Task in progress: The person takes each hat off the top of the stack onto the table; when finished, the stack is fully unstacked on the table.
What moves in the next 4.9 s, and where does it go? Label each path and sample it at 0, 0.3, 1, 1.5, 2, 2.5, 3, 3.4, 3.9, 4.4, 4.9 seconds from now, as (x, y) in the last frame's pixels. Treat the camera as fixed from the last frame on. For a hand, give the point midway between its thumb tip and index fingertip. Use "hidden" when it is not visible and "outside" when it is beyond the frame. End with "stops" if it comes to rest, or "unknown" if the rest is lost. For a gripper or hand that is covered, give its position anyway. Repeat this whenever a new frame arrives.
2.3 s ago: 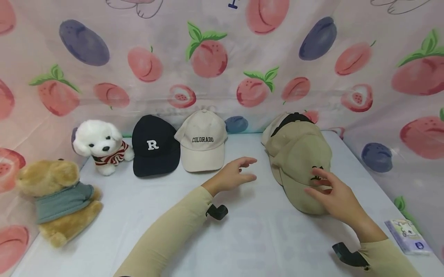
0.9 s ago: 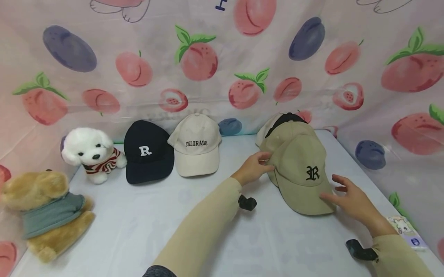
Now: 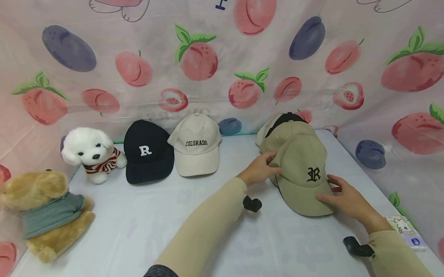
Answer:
khaki cap with black gothic R: (305, 173) (305, 175) (309, 179) (309, 181) (303, 178) (294, 175) (283, 174) (273, 176) (258, 177) (246, 177) (235, 179)
left hand: (281, 162) (284, 165) (289, 169) (288, 168) (280, 166) (272, 163) (261, 163) (251, 166) (236, 169) (224, 169) (213, 169)
right hand: (323, 185) (324, 186) (326, 187) (325, 187) (319, 184) (312, 182) (302, 180) (292, 180) (278, 181) (268, 183) (257, 185)

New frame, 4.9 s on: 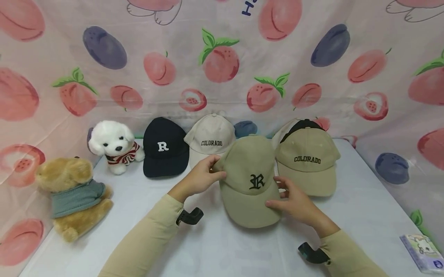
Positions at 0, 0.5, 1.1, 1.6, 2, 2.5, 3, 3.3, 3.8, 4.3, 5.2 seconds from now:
khaki cap with black gothic R: (250, 181) (235, 184) (219, 188) (206, 193) (197, 193) (185, 194) (174, 194) (167, 196) (159, 197) (150, 197) (145, 195)
left hand: (228, 169) (218, 162) (202, 165) (191, 160) (181, 158) (170, 160) (157, 160) (150, 161) (142, 162) (136, 163) (134, 161)
right hand: (271, 189) (256, 192) (243, 196) (232, 199) (223, 201) (214, 202) (201, 203) (194, 204) (185, 205) (175, 208) (168, 210)

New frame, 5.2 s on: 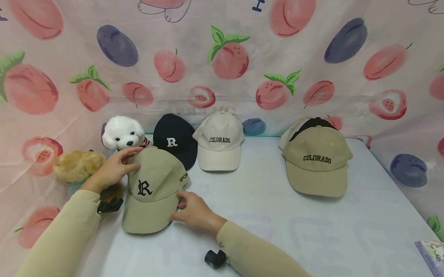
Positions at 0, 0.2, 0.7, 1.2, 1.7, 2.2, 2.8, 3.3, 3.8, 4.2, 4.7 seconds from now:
left hand: (144, 157) (144, 155) (145, 153) (146, 154) (145, 154) (146, 152) (167, 160) (192, 177) (225, 178) (250, 168) (270, 161)
right hand: (175, 205) (175, 204) (175, 202) (174, 201) (173, 201) (174, 200) (196, 196) (239, 195) (277, 196) (301, 192) (319, 187)

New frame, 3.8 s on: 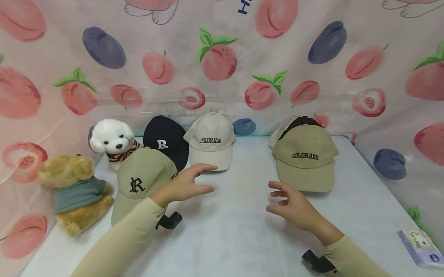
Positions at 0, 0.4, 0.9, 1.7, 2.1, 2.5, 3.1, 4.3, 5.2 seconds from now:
khaki COLORADO cap: (305, 157) (305, 157) (305, 157) (305, 157) (305, 157) (306, 157) (306, 159) (300, 165) (285, 165)
left hand: (217, 178) (242, 167) (260, 159) (278, 155) (283, 152) (286, 150) (287, 149) (282, 147) (273, 140)
right hand: (268, 193) (291, 188) (307, 183) (325, 177) (326, 176) (325, 175) (326, 176) (319, 176) (304, 176)

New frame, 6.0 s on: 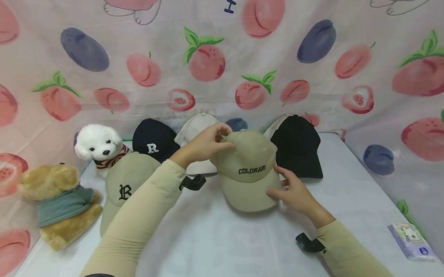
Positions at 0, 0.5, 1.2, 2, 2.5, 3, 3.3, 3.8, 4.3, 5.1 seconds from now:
khaki COLORADO cap: (250, 170) (233, 178) (210, 185) (194, 190) (187, 192) (181, 192) (181, 193) (187, 194) (184, 195) (182, 192)
left hand: (235, 141) (220, 146) (201, 149) (187, 153) (181, 153) (177, 154) (177, 155) (185, 157) (181, 156) (178, 155)
right hand: (272, 178) (257, 184) (239, 191) (224, 198) (218, 200) (213, 201) stops

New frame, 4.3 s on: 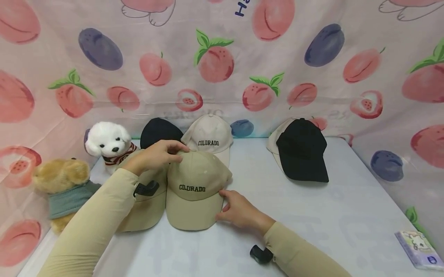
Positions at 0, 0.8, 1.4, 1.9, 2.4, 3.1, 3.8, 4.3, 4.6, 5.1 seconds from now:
left hand: (188, 155) (185, 154) (184, 153) (190, 148) (208, 147) (244, 154) (273, 154) (284, 155) stops
right hand: (219, 204) (220, 202) (220, 202) (221, 200) (236, 195) (272, 190) (305, 178) (314, 174) (317, 175) (318, 174)

